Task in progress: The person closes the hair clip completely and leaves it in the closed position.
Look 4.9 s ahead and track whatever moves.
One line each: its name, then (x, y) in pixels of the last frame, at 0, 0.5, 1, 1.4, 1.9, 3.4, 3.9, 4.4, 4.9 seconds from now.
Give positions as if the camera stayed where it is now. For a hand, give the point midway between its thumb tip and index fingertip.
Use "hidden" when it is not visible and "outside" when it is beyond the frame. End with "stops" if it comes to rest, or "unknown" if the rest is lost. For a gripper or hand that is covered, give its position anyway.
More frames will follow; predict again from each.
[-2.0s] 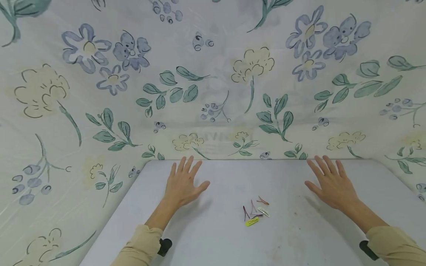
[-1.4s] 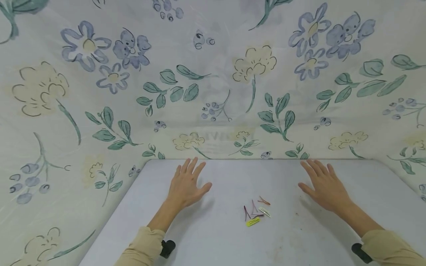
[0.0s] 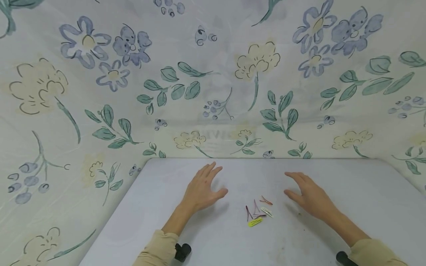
left hand: (213, 177) (219, 179) (227, 183) (231, 187) (237, 190) (251, 196) (251, 199) stops
right hand: (274, 182) (269, 186) (266, 189) (263, 194) (261, 198) (259, 202) stops

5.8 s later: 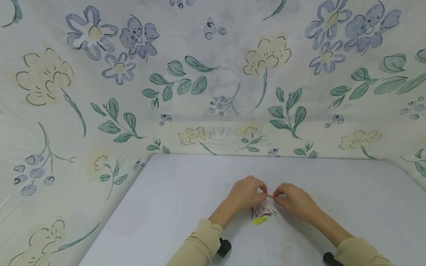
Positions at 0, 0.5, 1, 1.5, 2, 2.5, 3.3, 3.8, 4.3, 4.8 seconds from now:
orange hair clip: (270, 196) (265, 192) (263, 192) (259, 186) (257, 180) (255, 181) (255, 177) stops
left hand: (254, 193) (249, 190) (247, 192) (243, 185) (240, 179) (238, 180) (239, 176) stops
right hand: (263, 198) (259, 195) (256, 193) (253, 186) (251, 181) (249, 181) (251, 177) stops

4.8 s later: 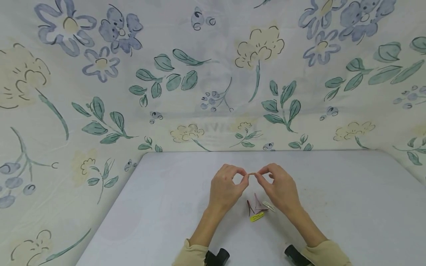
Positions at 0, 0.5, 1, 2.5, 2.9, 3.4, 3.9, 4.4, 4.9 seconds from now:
orange hair clip: (252, 174) (252, 174) (252, 174) (253, 180) (251, 177) (248, 178) (247, 176) (244, 182) (243, 183)
left hand: (235, 173) (234, 173) (235, 174) (237, 179) (234, 177) (231, 176) (231, 175) (228, 180) (229, 181)
right hand: (247, 174) (246, 173) (245, 174) (245, 180) (242, 178) (240, 179) (240, 178) (237, 181) (236, 182)

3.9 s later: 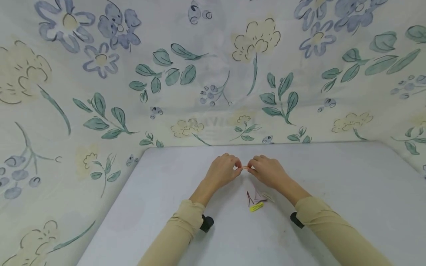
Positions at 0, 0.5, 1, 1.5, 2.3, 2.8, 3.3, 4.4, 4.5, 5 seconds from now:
orange hair clip: (245, 168) (242, 174) stops
left hand: (230, 168) (227, 173) (227, 174) (227, 174) (227, 173) (227, 173) (227, 171) (231, 171) (233, 171) (238, 176)
right hand: (238, 170) (235, 174) (235, 175) (235, 176) (236, 177) (235, 176) (238, 176) (246, 173) (247, 174) (250, 180)

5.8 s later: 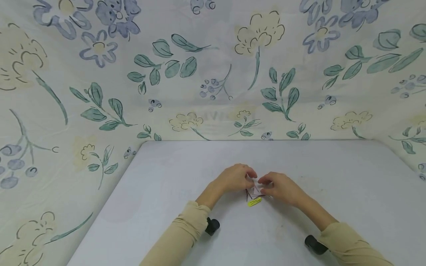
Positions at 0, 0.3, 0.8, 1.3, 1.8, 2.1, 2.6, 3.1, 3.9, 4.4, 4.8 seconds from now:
pink hair clip: (255, 188) (255, 188) (256, 187) (256, 187) (256, 186) (256, 185) (256, 183) (254, 176) (251, 168) (251, 164) (249, 163)
left hand: (243, 181) (242, 181) (241, 182) (241, 182) (241, 181) (240, 180) (240, 178) (238, 174) (235, 168) (234, 165) (233, 164)
right hand: (249, 186) (249, 186) (249, 187) (248, 187) (248, 187) (248, 186) (248, 183) (247, 176) (245, 168) (245, 165) (244, 164)

